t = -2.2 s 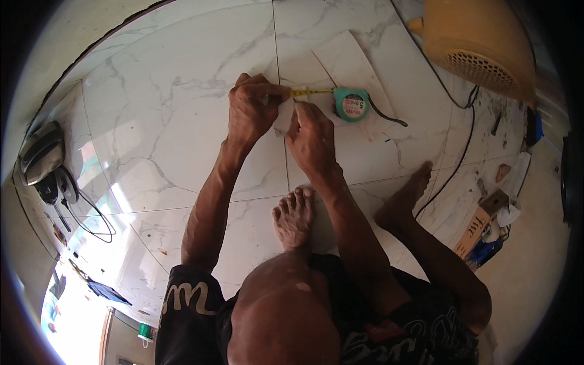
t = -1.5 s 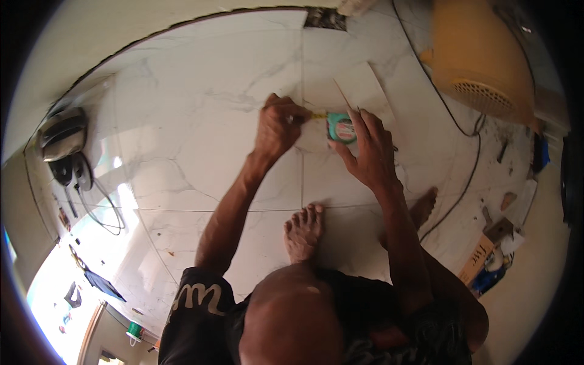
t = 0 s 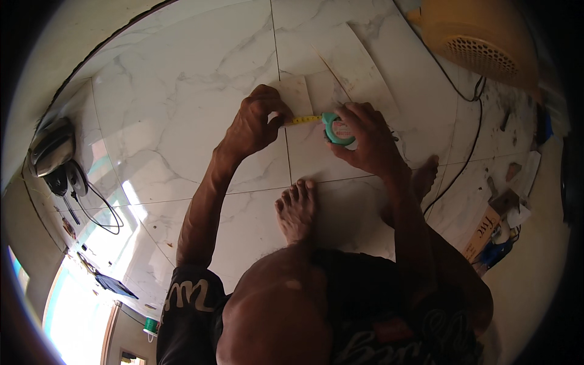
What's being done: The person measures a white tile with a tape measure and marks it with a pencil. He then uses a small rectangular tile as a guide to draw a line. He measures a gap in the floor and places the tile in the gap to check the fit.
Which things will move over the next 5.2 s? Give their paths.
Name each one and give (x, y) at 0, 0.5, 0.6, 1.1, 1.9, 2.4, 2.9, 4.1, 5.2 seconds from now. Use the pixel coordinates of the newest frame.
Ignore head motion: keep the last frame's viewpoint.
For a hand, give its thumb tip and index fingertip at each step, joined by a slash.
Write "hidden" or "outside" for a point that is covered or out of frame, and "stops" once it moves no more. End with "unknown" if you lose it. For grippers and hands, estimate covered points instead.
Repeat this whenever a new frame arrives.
teal tape measure: (339, 129) (363, 121) (371, 118) (372, 110) stops
thin pencil: hidden (365, 96) (374, 94) (377, 83) (374, 83) (313, 120) (309, 120) stops
left hand: (281, 120)/(289, 116) (281, 116)/(287, 114) (282, 115)/(289, 113) (284, 112)/(290, 110) stops
right hand: (336, 143)/(340, 109) (360, 134)/(365, 101) (367, 131)/(372, 99) (368, 120)/(375, 90) (361, 119)/(372, 90) (315, 130)/(315, 119) (309, 133)/(313, 122) (308, 134)/(312, 131) (309, 136)/(311, 131)

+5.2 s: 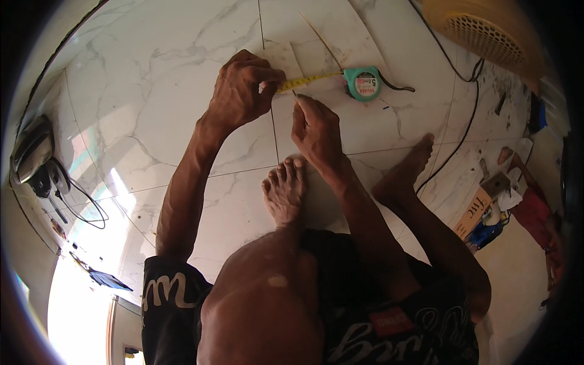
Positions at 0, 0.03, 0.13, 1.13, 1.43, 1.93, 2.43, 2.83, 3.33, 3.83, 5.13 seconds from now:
teal tape measure: (362, 83) (362, 83) (362, 82) (362, 80) (362, 80) (364, 81) (363, 81) (372, 82) (358, 88) (413, 154) (438, 105)
thin pencil: (295, 93) (295, 93) (294, 91) (294, 90) (293, 89) (295, 89) (294, 89) (353, 65) (385, 89) (415, 116) (378, 52)
left hand: (270, 81)/(279, 80) (270, 82)/(279, 80) (270, 80)/(279, 78) (269, 79)/(280, 75) (271, 78)/(280, 75) (271, 78)/(280, 77) (269, 79)/(280, 77) (274, 79)/(281, 78) (265, 84)/(268, 82) (364, 145)/(369, 135) (334, 73)/(293, 67)
right hand: (296, 109)/(299, 103) (295, 108)/(298, 102) (295, 108)/(297, 102) (295, 106)/(298, 102) (296, 106)/(299, 104) (296, 106)/(301, 106) (294, 104)/(299, 102) (334, 95)/(336, 75) (359, 105)/(356, 68) (410, 185)/(415, 127) (342, 86)/(375, 51)

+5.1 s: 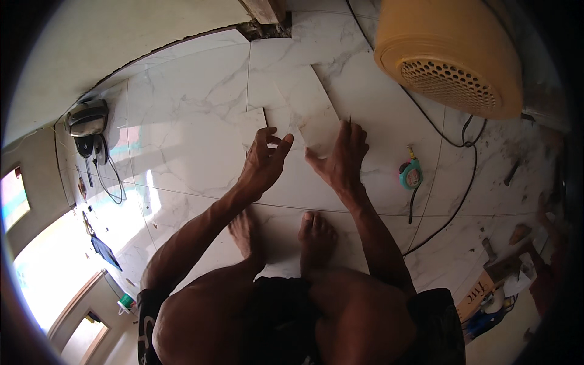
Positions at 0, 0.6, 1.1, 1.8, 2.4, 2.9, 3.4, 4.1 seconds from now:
thin pencil: (349, 120) (272, 164) (271, 104) stops
long rectangular white tile: (310, 108) (219, 162) (223, 145) (225, 135) stops
left hand: (293, 137)/(273, 130) (238, 159)/(201, 132) (248, 172)/(245, 115) (244, 153)/(247, 108) (243, 155)/(248, 109) (249, 156)/(249, 110) stops
right hand: (313, 150)/(345, 120) (251, 201)/(267, 166) (278, 155)/(267, 108) (274, 151)/(266, 108) stops

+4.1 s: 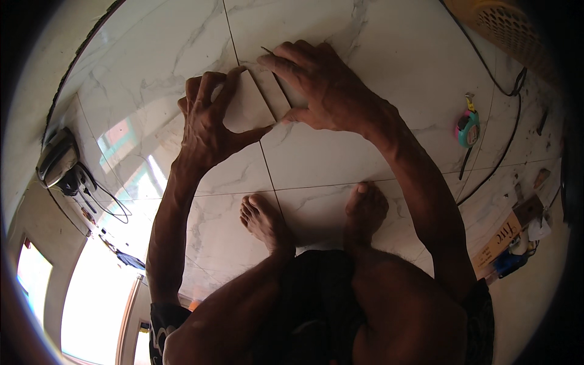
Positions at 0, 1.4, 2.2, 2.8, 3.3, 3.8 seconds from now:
thin pencil: (266, 50) (266, 51) (266, 51) (267, 51) (288, 120) (281, 121)
right hand: (289, 112)/(264, 61) (286, 112)/(267, 63) (286, 112)/(268, 63) (288, 114)/(264, 61) (300, 140)/(294, 120) (287, 141)/(288, 130)

